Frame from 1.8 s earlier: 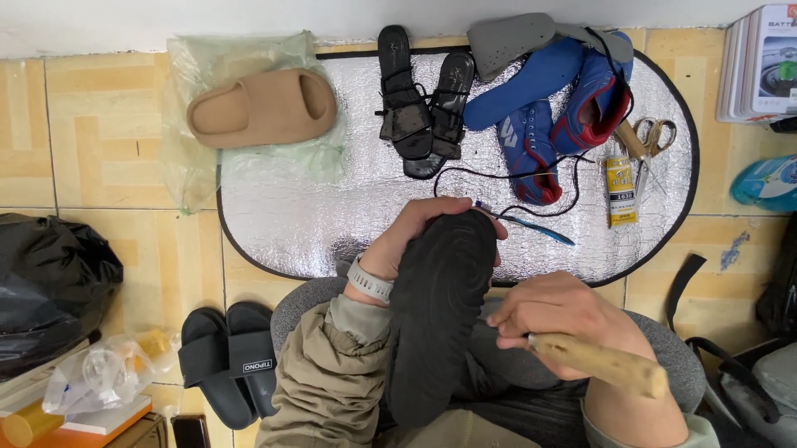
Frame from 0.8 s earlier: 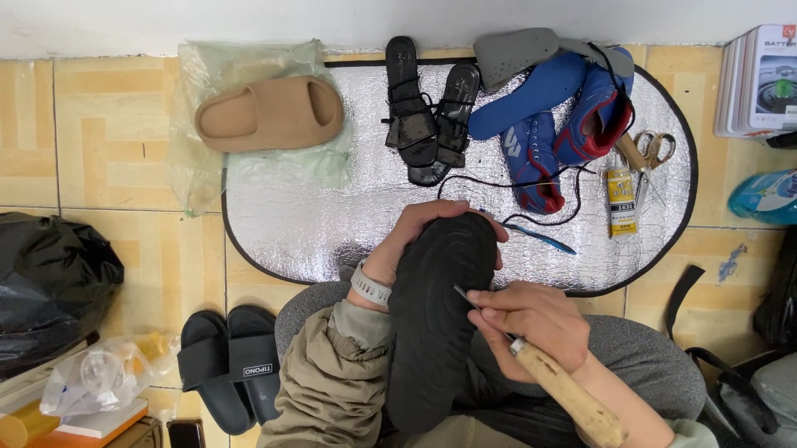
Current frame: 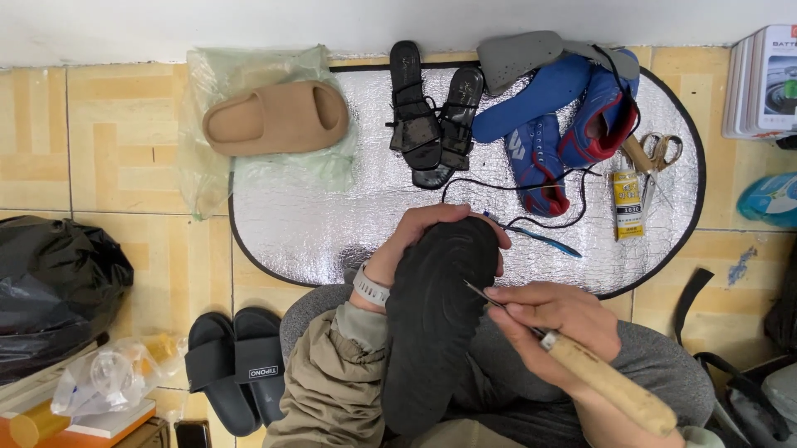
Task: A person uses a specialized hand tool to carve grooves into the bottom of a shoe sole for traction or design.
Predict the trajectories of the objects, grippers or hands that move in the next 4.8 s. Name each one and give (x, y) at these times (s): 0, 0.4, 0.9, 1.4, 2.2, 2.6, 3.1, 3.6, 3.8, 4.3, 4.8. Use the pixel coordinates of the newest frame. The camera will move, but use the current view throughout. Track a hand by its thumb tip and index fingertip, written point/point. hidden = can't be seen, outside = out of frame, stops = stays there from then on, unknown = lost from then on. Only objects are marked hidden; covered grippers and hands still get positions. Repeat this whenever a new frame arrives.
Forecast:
black slipper with swirl-grooved sole: (437, 321) (442, 325) (447, 330) (444, 309) (467, 301) (481, 291) (493, 280) (492, 279) (495, 285) (502, 282) (496, 284)
wooden-handled carving tool: (567, 352) (557, 354) (550, 352) (523, 381) (568, 356) (569, 362) (538, 379) (570, 374) (567, 371) (544, 380) (570, 363)
left hand: (454, 215)/(479, 235) (463, 219)/(501, 249) (471, 225)/(507, 253) (459, 204)/(497, 231) (456, 239)/(506, 232) (452, 250)/(508, 230) (458, 260)/(503, 232) (452, 260)/(497, 226) (461, 272)/(503, 234) stops
right hand: (492, 315)/(516, 320) (490, 305)/(512, 313) (489, 300)/(510, 312) (462, 338)/(481, 346) (505, 300)/(525, 309) (507, 303)/(530, 310) (491, 311)/(512, 325) (499, 317)/(524, 328) (505, 308)/(529, 322) (498, 314)/(518, 327) (504, 304)/(527, 318)

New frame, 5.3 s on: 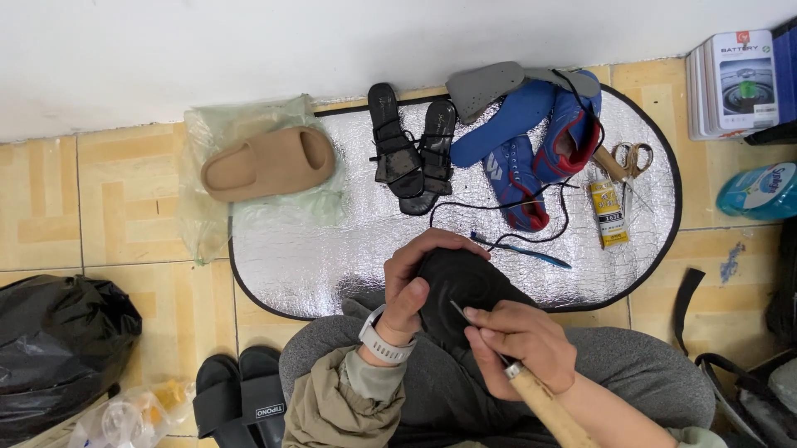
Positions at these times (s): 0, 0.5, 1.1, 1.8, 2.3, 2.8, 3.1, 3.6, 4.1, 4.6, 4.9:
black slipper with swirl-grooved sole: (467, 294) (467, 296) (465, 298) (465, 296) (464, 302) (472, 281) (478, 279) (477, 280) (471, 285) (469, 297) (468, 295)
wooden-handled carving tool: (523, 381) (526, 377) (518, 390) (517, 391) (564, 357) (558, 351) (556, 349) (530, 378) (540, 358) (543, 361) (522, 378)
left hand: (426, 285)/(464, 249) (427, 290)/(467, 252) (425, 291)/(467, 256) (426, 290)/(474, 260) (430, 294)/(475, 255) (427, 323)/(434, 263) (438, 330)/(443, 270) (447, 307)/(464, 248) (441, 276)/(474, 234) (431, 281)/(480, 247) (430, 280)/(478, 249)
right hand: (475, 328)/(490, 337) (473, 329)/(490, 336) (467, 337)/(483, 346) (467, 337)/(482, 346) (491, 321)/(514, 328) (494, 313)/(514, 311) (492, 308)/(513, 312) (473, 333)/(493, 339) (475, 322)/(493, 322) (473, 329)/(494, 328) (471, 331)/(489, 331)

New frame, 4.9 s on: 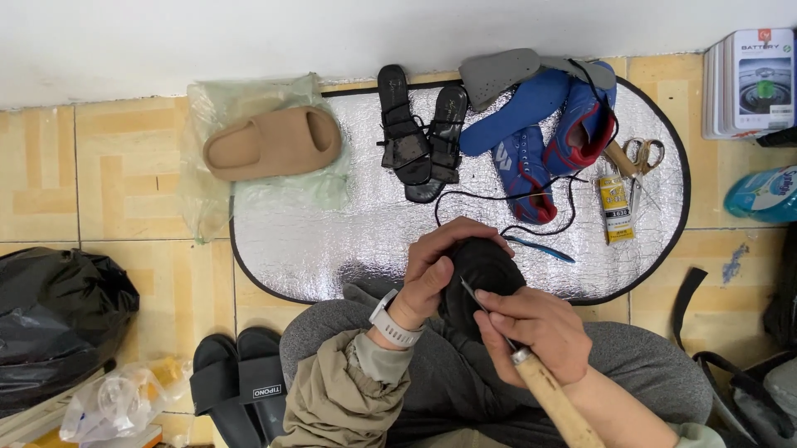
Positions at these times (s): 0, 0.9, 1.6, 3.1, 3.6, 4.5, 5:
black slipper with swirl-grooved sole: (479, 284) (477, 285) (480, 289) (439, 290) (380, 312) (357, 306) (356, 299)
wooden-handled carving tool: (530, 370) (542, 372) (544, 375) (587, 386) (493, 445) outside outside
left hand: (442, 267)/(491, 239) (448, 261)/(493, 241) (449, 270)/(494, 248) (358, 300)/(388, 267) (330, 352)/(412, 287) (305, 332)/(413, 312) (306, 329)/(412, 308)
right hand: (479, 321)/(498, 321) (484, 321)/(501, 328) (490, 321)/(510, 330) (536, 336)/(554, 350) (462, 376)/(473, 398) outside/(462, 446) (443, 435)/(447, 440)

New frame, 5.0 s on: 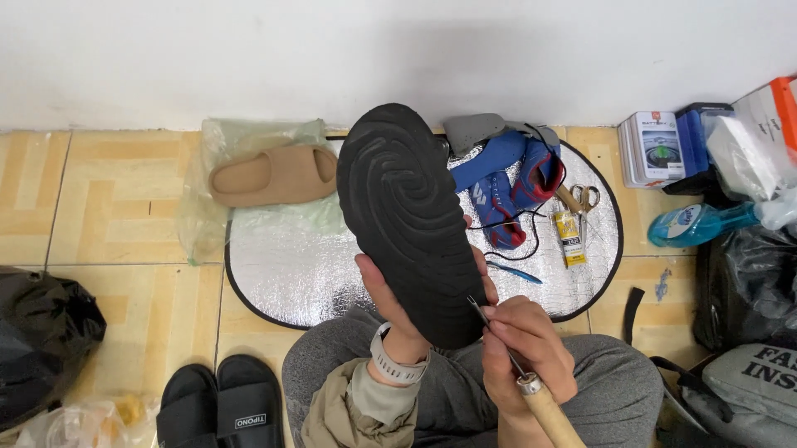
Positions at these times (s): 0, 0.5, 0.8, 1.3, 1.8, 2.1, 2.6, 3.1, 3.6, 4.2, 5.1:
black slipper with swirl-grooved sole: (408, 227) (417, 231) (420, 233) (427, 235) (436, 233) (431, 234) (430, 237) (427, 236) (422, 235) (432, 232) (444, 234)
wooden-handled carving tool: (530, 386) (552, 378) (573, 368) (606, 361) (624, 350) (557, 379) (559, 379) (541, 381) (529, 391) (590, 365) (630, 351)
left hand: (354, 258)/(459, 231) (367, 260)/(460, 223) (379, 270)/(462, 229) (380, 275)/(468, 233) (388, 265)/(475, 238) (385, 269)/(473, 237) (386, 277)/(469, 239) (384, 274)/(471, 240) (380, 274)/(466, 238) (384, 263)/(471, 238) (393, 256)/(483, 238)
right hand: (485, 331)/(493, 329) (503, 333)/(510, 327) (513, 328)/(520, 320) (544, 325)/(550, 317) (558, 315)/(564, 306) (518, 321)/(539, 336) (514, 320)/(533, 338) (509, 320)/(526, 340) (491, 331)/(511, 350) (527, 314)/(547, 326) (548, 319)/(567, 322)

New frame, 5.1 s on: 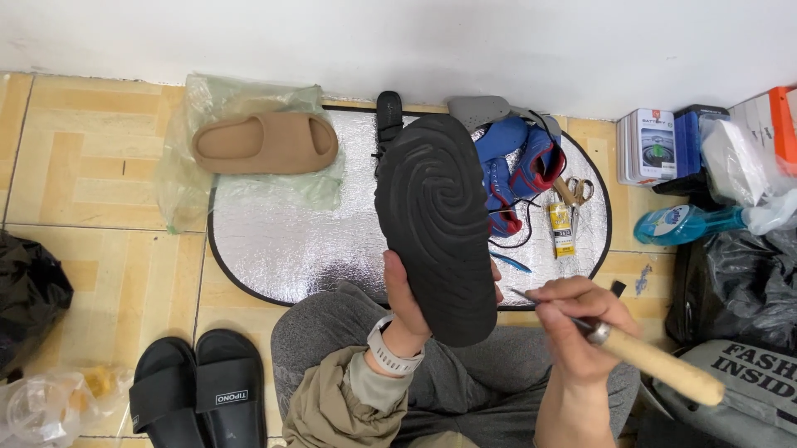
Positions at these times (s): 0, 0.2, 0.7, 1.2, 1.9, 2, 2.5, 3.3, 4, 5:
black slipper with swirl-grooved sole: (438, 229) (442, 230) (428, 228) (433, 229) (424, 231) (424, 232) (425, 235) (415, 240) stops
wooden-handled carving tool: (615, 341) (602, 338) (540, 373) (574, 356) (559, 364) (569, 354) (568, 360) (574, 361) (571, 350) (579, 356)
left hand: (387, 251)/(476, 234) (388, 249)/(475, 236) (388, 266)/(464, 236) (397, 273)/(461, 232) (379, 274)/(460, 232) (385, 281)/(460, 232) (385, 286)/(461, 234) (379, 294)/(450, 235) (387, 299)/(431, 244) (380, 297)/(412, 251)
right hand: (537, 313)/(555, 315) (525, 309)/(545, 308) (477, 329)/(498, 335) (503, 319)/(521, 324) (494, 315)/(519, 321) (501, 311)/(521, 317) (504, 314)/(527, 320) (506, 311)/(528, 317) (501, 307)/(524, 312) (506, 307)/(532, 313)

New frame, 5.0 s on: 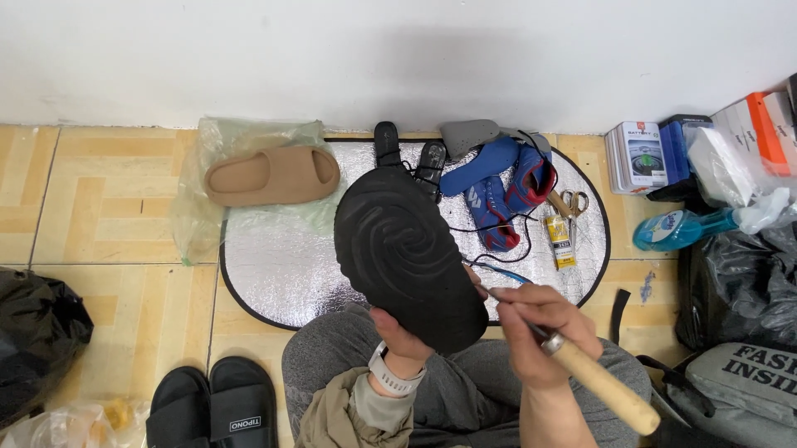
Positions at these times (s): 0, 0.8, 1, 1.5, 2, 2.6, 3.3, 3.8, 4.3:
black slipper with swirl-grooved sole: (407, 259) (412, 259) (414, 258) (422, 259) (427, 254) (448, 253) (475, 279) stops
wooden-handled carving tool: (565, 355) (549, 351) (571, 329) (581, 335) (543, 346) (595, 313) (602, 336) (579, 353) (584, 364)
left hand: (378, 313)/(405, 268) (380, 306)/(404, 268) (375, 298)/(452, 255) (382, 297)/(454, 254) (394, 296)/(426, 259) (409, 280)/(435, 242) (418, 267)/(470, 263) (423, 272)/(474, 274) (424, 273)/(473, 272)
right hand: (495, 314)/(519, 317) (489, 307)/(513, 310) (506, 287)/(525, 292) (508, 294)/(526, 295) (480, 302)/(501, 305) (527, 276)/(543, 277) (509, 302)/(529, 302) (503, 303)/(524, 313) (502, 316)/(524, 326)

